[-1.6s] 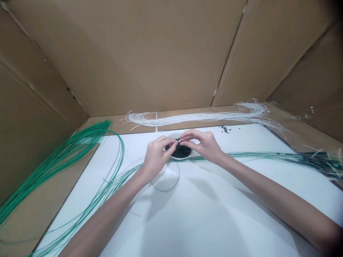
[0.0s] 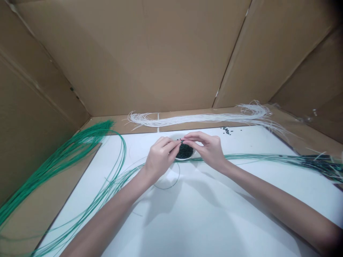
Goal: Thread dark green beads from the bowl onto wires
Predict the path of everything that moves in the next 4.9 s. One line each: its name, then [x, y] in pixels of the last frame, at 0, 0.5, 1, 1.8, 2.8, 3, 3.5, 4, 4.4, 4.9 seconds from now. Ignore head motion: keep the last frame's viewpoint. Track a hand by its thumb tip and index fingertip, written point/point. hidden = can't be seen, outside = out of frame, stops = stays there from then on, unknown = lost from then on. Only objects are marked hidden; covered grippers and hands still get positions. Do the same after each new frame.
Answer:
right hand: [186, 142]/[186, 140] [186, 143]/[186, 139] [186, 143]/[182, 142] [185, 143]/[184, 143] [185, 143]/[181, 144] [185, 143]/[181, 143] [185, 144]/[181, 145] [186, 144]/[184, 144] stops

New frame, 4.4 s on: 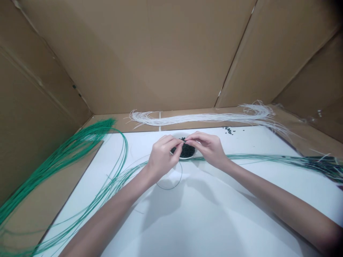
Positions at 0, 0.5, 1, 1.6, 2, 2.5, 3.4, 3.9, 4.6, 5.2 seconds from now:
left hand: [182, 144]/[185, 145] [179, 144]/[183, 136] [178, 141]/[178, 143] [180, 141]/[179, 142] [183, 141]/[186, 142] [181, 143]/[185, 143] [183, 145]/[187, 145] [183, 145]/[187, 145] [182, 144]/[185, 146] [182, 144]/[184, 143]
right hand: [189, 142]/[186, 143] [191, 140]/[188, 142] [192, 136]/[190, 139] [190, 138]/[188, 139] stops

